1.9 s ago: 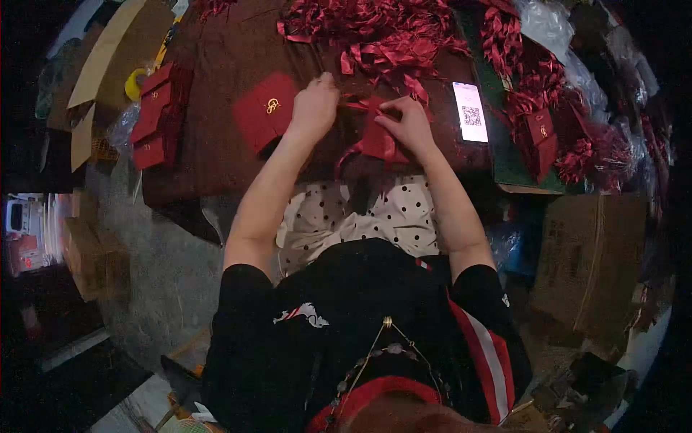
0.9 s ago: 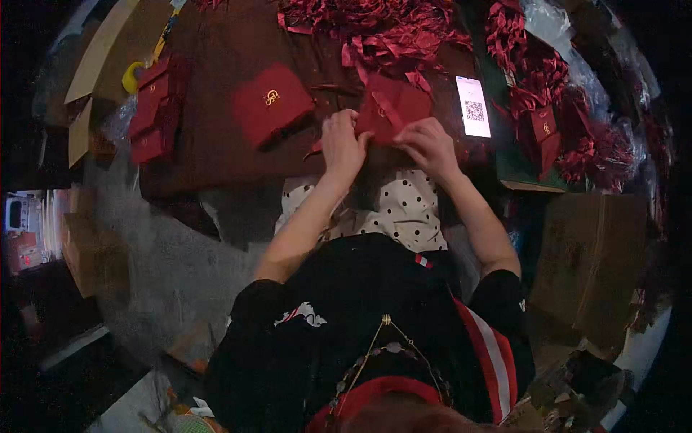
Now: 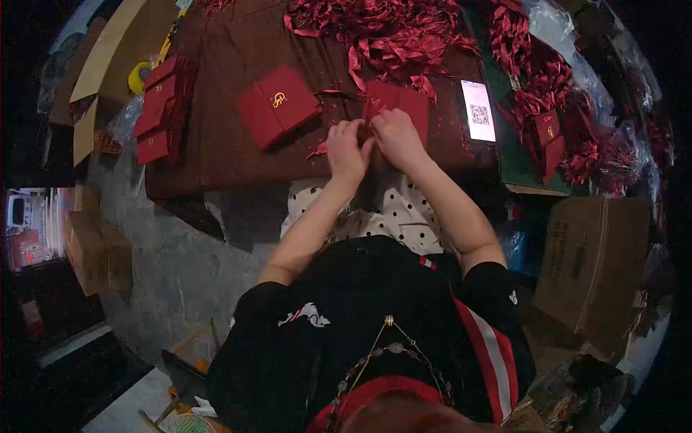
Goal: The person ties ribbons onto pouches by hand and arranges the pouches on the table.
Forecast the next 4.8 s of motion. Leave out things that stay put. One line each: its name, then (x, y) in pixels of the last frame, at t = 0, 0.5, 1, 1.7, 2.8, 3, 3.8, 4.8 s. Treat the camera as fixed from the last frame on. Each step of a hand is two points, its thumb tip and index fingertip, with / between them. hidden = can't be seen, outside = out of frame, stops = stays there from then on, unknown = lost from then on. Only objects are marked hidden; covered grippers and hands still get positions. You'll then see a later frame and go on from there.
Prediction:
red pouch with gold logo: (397, 111) (392, 114) (394, 117) (401, 133) (555, 129) (554, 122) stops
red pouch with gold logo: (278, 104) (278, 104) (278, 104) (278, 104) (274, 108) (268, 105) (332, 138) (378, 143)
red satin ribbon: (373, 107) (367, 108) (368, 113) (343, 150) (529, 109) hidden hidden hidden
red satin ribbon: hidden hidden hidden hidden hidden hidden (405, 95) (397, 180)
left hand: (370, 139)/(362, 122) (370, 144)/(361, 126) (355, 131)/(359, 122) (315, 160)/(312, 151) (301, 143)/(278, 119) (284, 140)/(259, 116) (326, 166)/(339, 156) (371, 157)/(344, 129)
right hand: (376, 131)/(378, 126) (372, 132)/(372, 127) (373, 134)/(381, 124) (399, 172)/(392, 151) (549, 150)/(555, 145) (539, 138)/(545, 132) (403, 129)/(402, 121) (389, 129)/(389, 123)

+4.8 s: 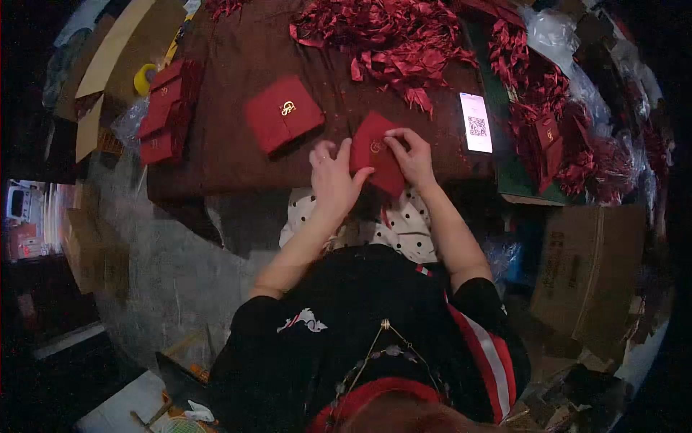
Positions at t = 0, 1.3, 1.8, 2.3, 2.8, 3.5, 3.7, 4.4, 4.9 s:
red pouch with gold logo: (378, 153) (387, 164) (395, 161) (390, 146) (394, 142) (393, 142) (388, 142) (389, 130) (386, 131)
red satin ribbon: (396, 189) (395, 201) (407, 194) (362, 116) (375, 119) (360, 117) (356, 116) (342, 116) (341, 123)
left hand: (371, 166)/(346, 138) (372, 148)/(364, 125) (368, 134)/(368, 127) (322, 110)/(315, 92) (373, 159)/(355, 137) (374, 158)/(353, 139) (371, 159)/(354, 140) (371, 161)/(358, 141) (358, 157)/(361, 144)
right hand: (389, 139)/(389, 134) (376, 134)/(377, 129) (381, 137)/(385, 120) (387, 129)/(392, 109) (452, 136)/(456, 127) (441, 106)/(438, 97) (405, 124)/(402, 114) (369, 147)/(378, 135) (371, 148)/(383, 138)

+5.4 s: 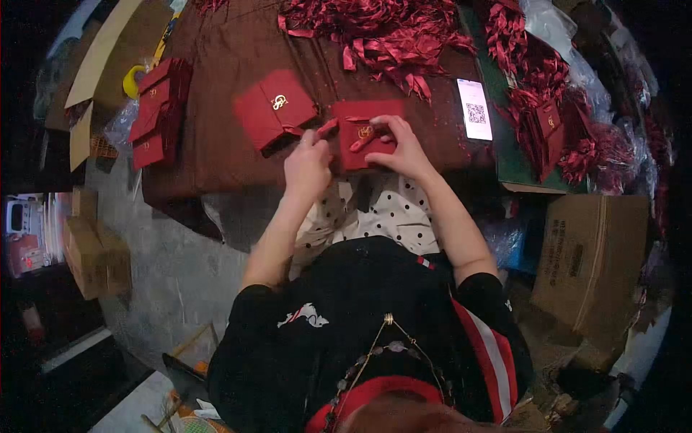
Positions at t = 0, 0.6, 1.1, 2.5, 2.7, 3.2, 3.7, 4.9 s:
red pouch with gold logo: (369, 133) (381, 123) (378, 129) hidden hidden hidden hidden hidden
red pouch with gold logo: (275, 106) (275, 106) (275, 106) (374, 152) (375, 151) (376, 148) (373, 149) (380, 152)
red satin ribbon: (330, 128) (342, 117) (333, 134) (304, 162) (304, 162) hidden hidden hidden
red satin ribbon: hidden hidden hidden (399, 85) (403, 87) (473, 170) (398, 208) (403, 199)
left hand: (323, 154)/(320, 150) (353, 141)/(353, 131) (315, 159)/(313, 156) (353, 119)/(336, 98) (357, 145)/(335, 124) (360, 142)/(337, 123) (353, 149)/(338, 126) (351, 131)/(353, 121)
right hand: (371, 154)/(377, 120) (380, 147)/(386, 122) (376, 151)/(389, 117) (410, 98)/(404, 86) (409, 96)/(407, 89) (494, 142)/(499, 133) (367, 132)/(369, 126) (364, 128)/(373, 113)

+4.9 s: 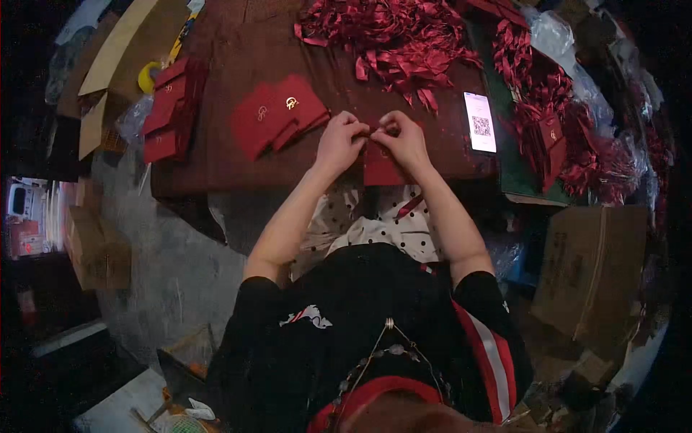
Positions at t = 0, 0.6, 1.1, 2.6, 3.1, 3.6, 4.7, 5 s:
red pouch with gold logo: (388, 158) (392, 142) (398, 138) (397, 133) (404, 136) (400, 137) (407, 148) (532, 119)
red satin ribbon: (409, 206) (355, 118) (366, 120) (343, 117) (350, 115) (346, 114) (355, 150) (505, 97)
left hand: (361, 138)/(363, 128) (317, 123)/(312, 102) (378, 158)/(360, 135) (370, 160)/(363, 145) (371, 154)/(368, 145) (365, 154)/(366, 143) (323, 161)/(319, 150) (335, 168)/(330, 150)
right hand: (374, 135)/(383, 122) (384, 126)/(391, 106) (421, 186)/(406, 179) (377, 154)/(379, 150) (378, 151)/(380, 147) (377, 151)/(380, 145) (408, 182)/(394, 158) (535, 153)/(533, 135)

